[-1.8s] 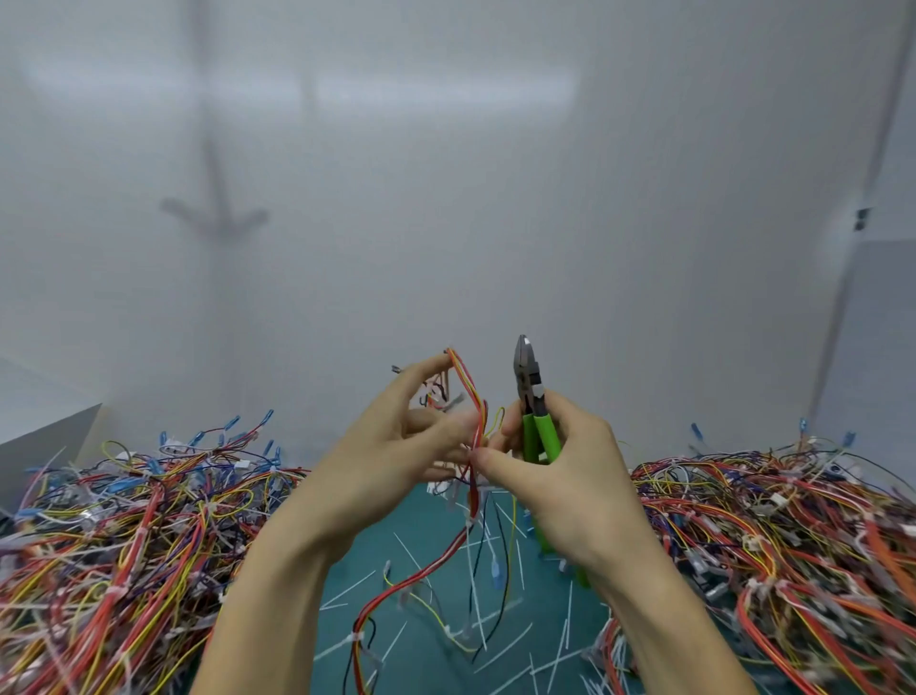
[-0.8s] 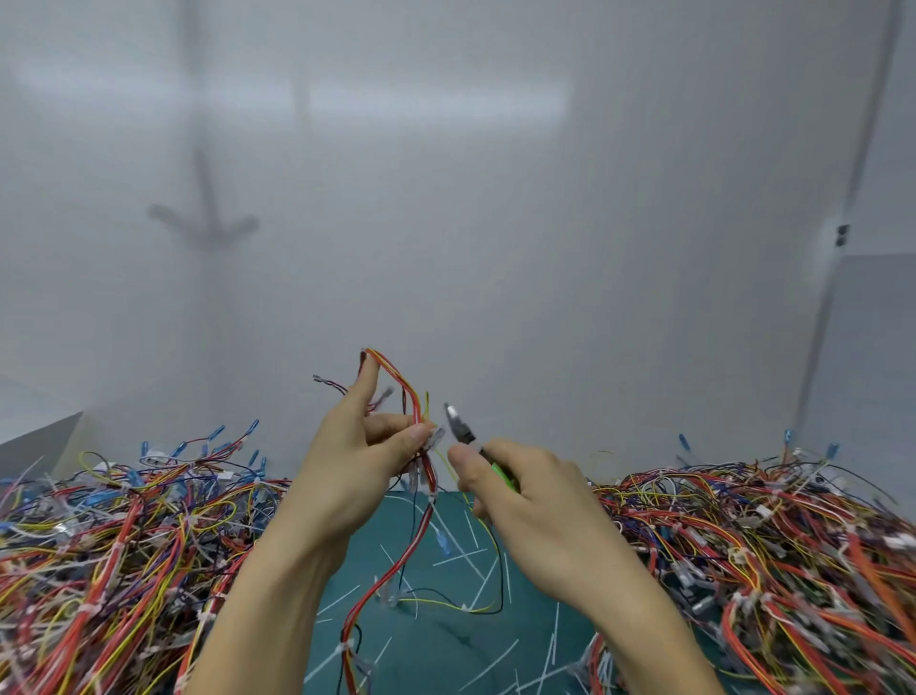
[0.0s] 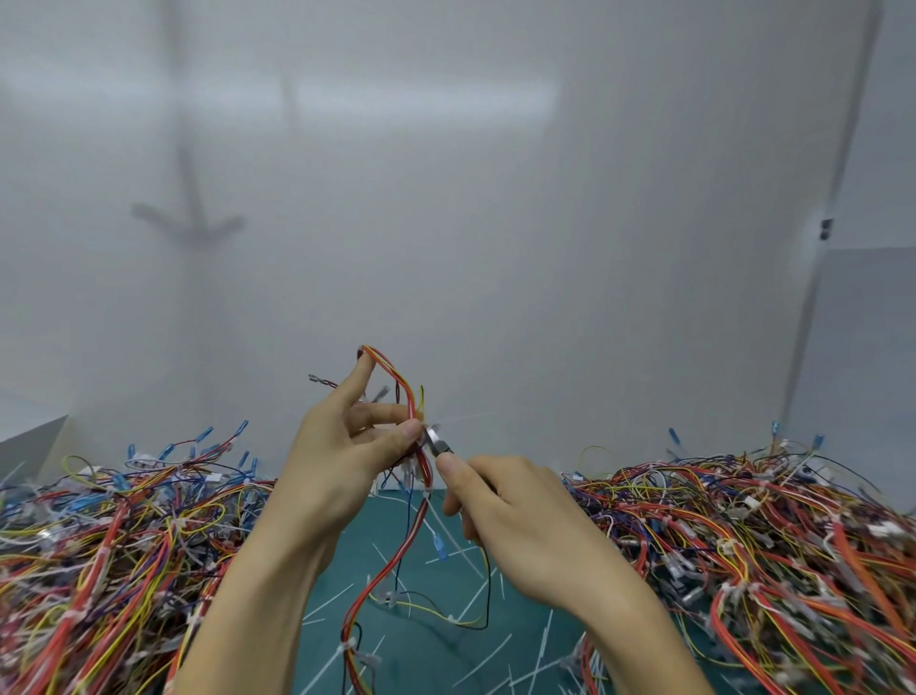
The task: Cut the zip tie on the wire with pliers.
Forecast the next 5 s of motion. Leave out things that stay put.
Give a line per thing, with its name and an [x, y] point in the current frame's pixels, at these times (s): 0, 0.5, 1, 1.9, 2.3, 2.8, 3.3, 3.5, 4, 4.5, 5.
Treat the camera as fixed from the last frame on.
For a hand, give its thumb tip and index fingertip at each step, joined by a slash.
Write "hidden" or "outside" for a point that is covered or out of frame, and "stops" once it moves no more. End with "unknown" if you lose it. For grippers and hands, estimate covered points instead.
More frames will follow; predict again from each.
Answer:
green-handled cutting pliers: [452, 467] [462, 462] [467, 459] [465, 460] [494, 500] [492, 523] [510, 445] [497, 450] [536, 441] [564, 437] [539, 444]
multicolored wire harness: [425, 479] [432, 476] [436, 473] [439, 475] [426, 472] [399, 454] [406, 462] [431, 478] [466, 462] [482, 461] [452, 470]
left hand: [419, 423]/[371, 345] [426, 426]/[377, 342] [434, 416]/[375, 342] [430, 418]/[377, 343] [421, 417]/[368, 334] [382, 395]/[358, 308] [397, 391]/[334, 318] [439, 399]/[401, 330] [417, 393]/[402, 381] [456, 419]/[445, 414] [468, 444]/[476, 424]
right hand: [440, 447]/[452, 515] [447, 437]/[458, 515] [452, 434]/[456, 510] [450, 432]/[462, 511] [469, 420]/[457, 498] [443, 559]/[468, 545] [445, 417]/[447, 425] [420, 452]/[443, 446] [469, 437]/[495, 429] [496, 423]/[532, 413] [484, 420]/[500, 422]

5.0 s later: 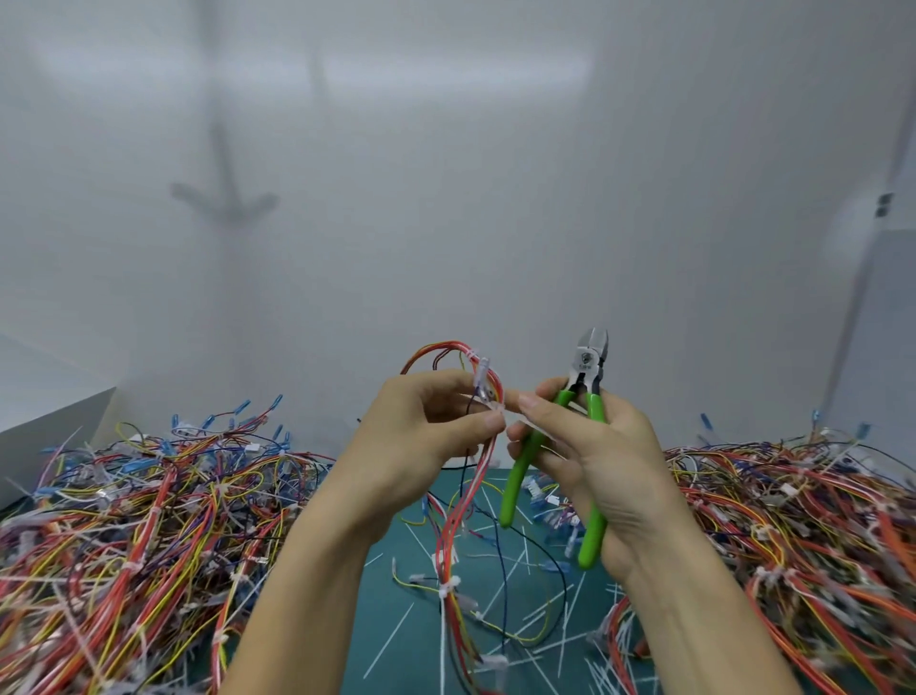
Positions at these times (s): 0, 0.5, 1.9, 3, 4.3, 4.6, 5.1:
green-handled cutting pliers: [574, 420] [519, 474] [493, 431] [567, 455] [517, 475] [468, 450] [477, 445]
multicolored wire harness: [485, 444] [450, 454] [449, 465] [467, 471] [386, 487] [392, 495] [394, 500]
left hand: [501, 418]/[510, 399] [456, 397]/[452, 393] [464, 401]/[468, 393] [461, 488]/[456, 455] [410, 411]/[382, 391] [430, 409]/[403, 382] [443, 416]/[406, 384]
right hand: [518, 396]/[534, 397] [500, 402]/[481, 467] [484, 401]/[490, 481] [523, 435]/[537, 429] [499, 402]/[487, 471] [457, 429]/[472, 491] [467, 421]/[475, 489]

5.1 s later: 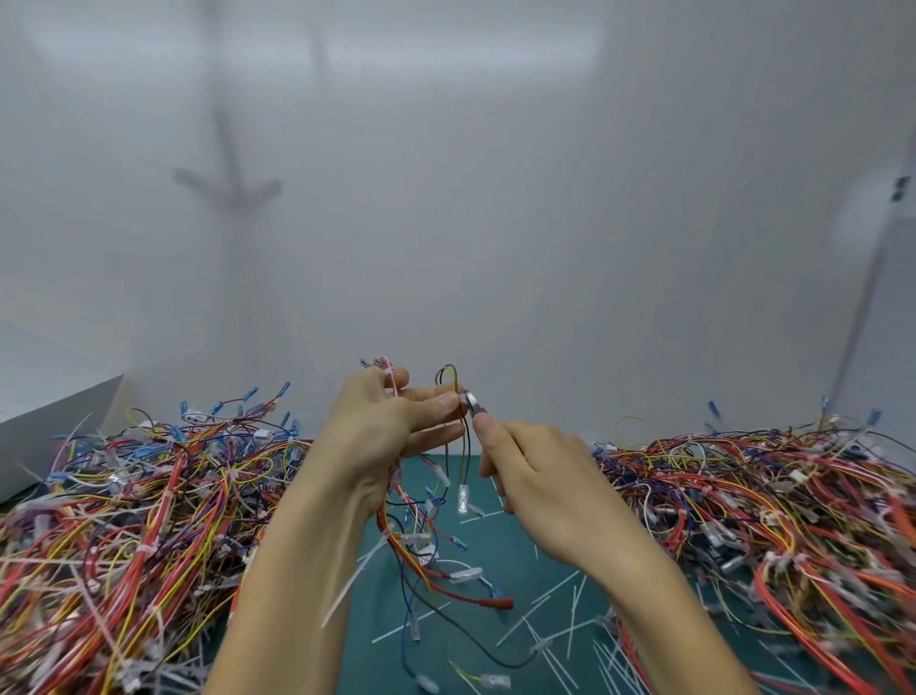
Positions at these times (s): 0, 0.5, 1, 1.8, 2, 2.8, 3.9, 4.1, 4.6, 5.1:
green-handled cutting pliers: [488, 430] [495, 427] [504, 433] [523, 443] [518, 441] [575, 425] [510, 415] stops
multicolored wire harness: [405, 484] [409, 486] [412, 484] [424, 469] [448, 462] [516, 405] [476, 444] stops
left hand: [454, 401]/[416, 370] [462, 398]/[413, 366] [467, 402]/[422, 371] [401, 329]/[459, 359] [403, 321]/[459, 350] [511, 439]/[536, 427] [475, 371]/[472, 369] [473, 370]/[469, 365] [480, 374]/[474, 367] [484, 380]/[479, 369]
right hand: [479, 406]/[486, 474] [481, 403]/[494, 475] [487, 403]/[497, 489] [454, 428]/[469, 454] [450, 430]/[469, 450] [521, 412]/[523, 438] [497, 394]/[495, 453] [500, 391]/[499, 450] [493, 388]/[502, 448] [496, 386]/[507, 468]

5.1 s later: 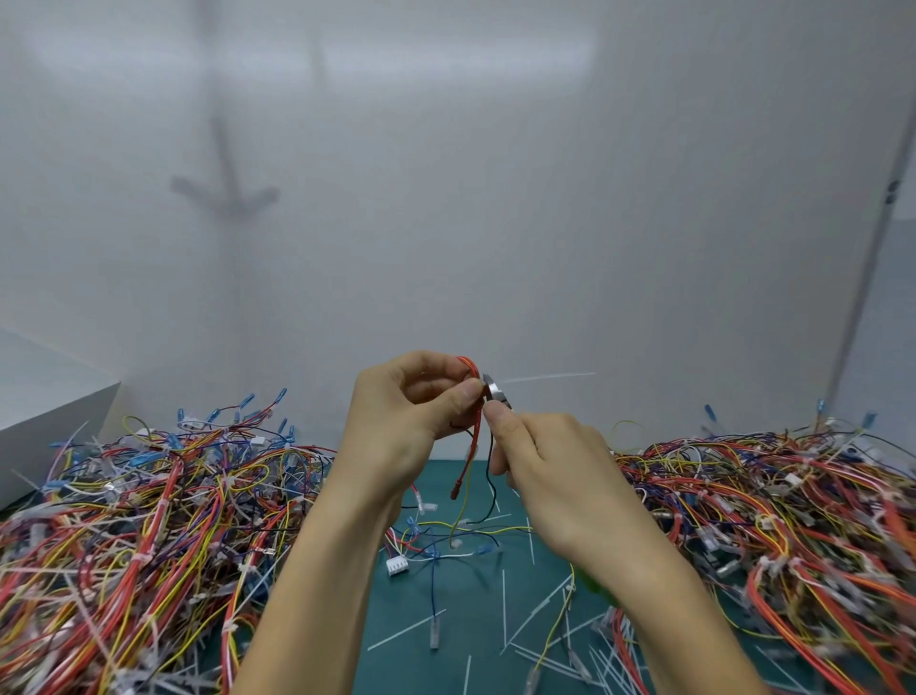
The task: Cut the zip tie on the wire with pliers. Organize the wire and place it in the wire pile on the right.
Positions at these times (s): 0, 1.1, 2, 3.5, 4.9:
green-handled cutting pliers: [508, 418] [524, 455] [557, 482] [523, 605] [523, 605]
multicolored wire harness: [469, 451] [460, 448] [375, 439] [419, 377] [521, 415]
left hand: [477, 386]/[472, 376] [407, 398]/[461, 464] [372, 370]/[406, 340] [385, 430]/[433, 425] [466, 339]/[445, 316]
right hand: [489, 392]/[500, 474] [458, 468]/[466, 468] [559, 486]/[576, 480] [530, 353]/[489, 353] [534, 332]/[486, 347]

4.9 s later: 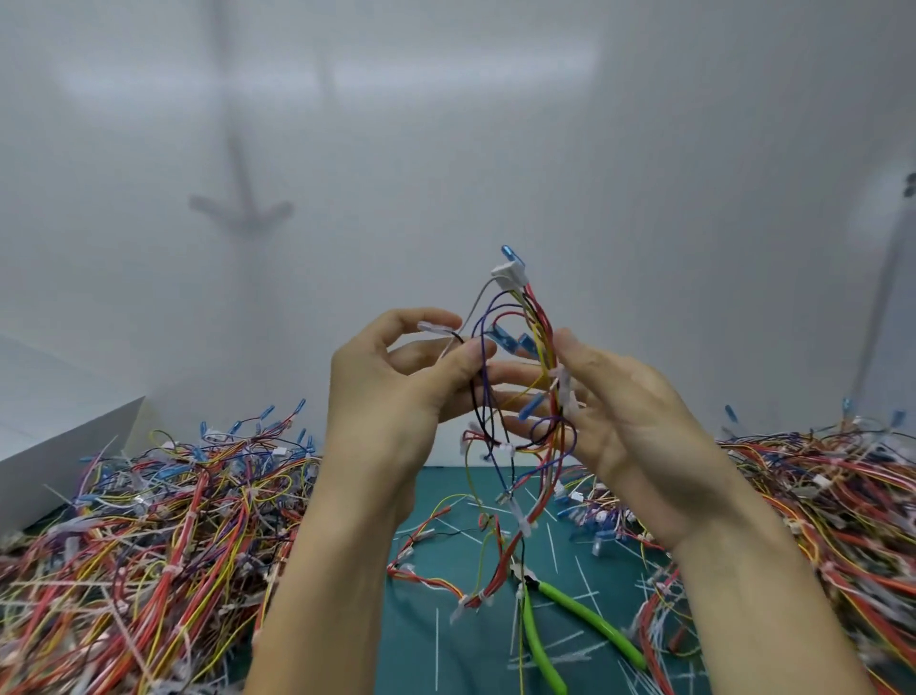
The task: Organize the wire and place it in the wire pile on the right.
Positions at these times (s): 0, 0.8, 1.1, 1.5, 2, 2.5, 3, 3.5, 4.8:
multicolored wire harness: [544, 423] [545, 404] [541, 403] [550, 397] [560, 386] [558, 377] [549, 342] [539, 337] [534, 301]
left hand: [487, 348]/[466, 325] [491, 344]/[496, 333] [484, 363]/[495, 359] [473, 363]/[479, 328] [516, 488]/[506, 485] [514, 493]/[488, 528] [441, 436]/[454, 438] [417, 384]/[421, 403] [382, 368]/[403, 372]
right hand: [555, 339]/[506, 355] [561, 359]/[529, 342] [556, 358]/[527, 338] [566, 347]/[538, 327] [598, 324]/[589, 309] [611, 323]/[604, 313] [617, 333]/[614, 321] [613, 329]/[607, 315] [626, 331]/[624, 323]

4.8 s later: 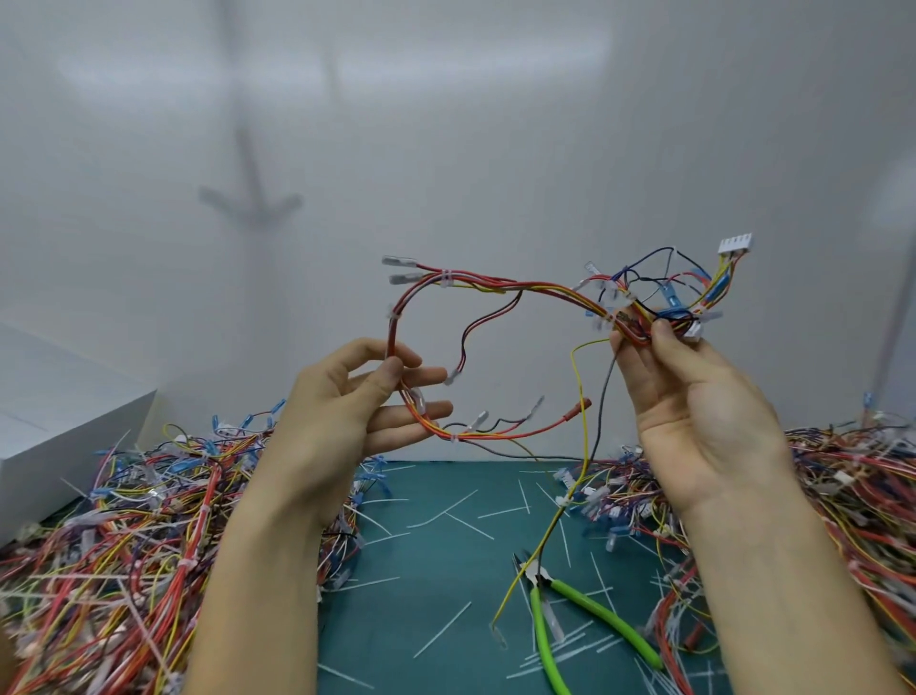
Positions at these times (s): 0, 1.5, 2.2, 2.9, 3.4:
multicolored wire harness: [551, 292] [588, 363] [595, 356] [724, 485] [713, 545]
left hand: [396, 361]/[417, 365] [461, 467]/[478, 456] [490, 491]/[489, 478] [705, 568]/[699, 566] [703, 542]/[687, 544]
right hand: [647, 324]/[645, 315] [674, 327]/[668, 316] [691, 270]/[685, 265] [661, 402]/[645, 399] [676, 442]/[662, 442]

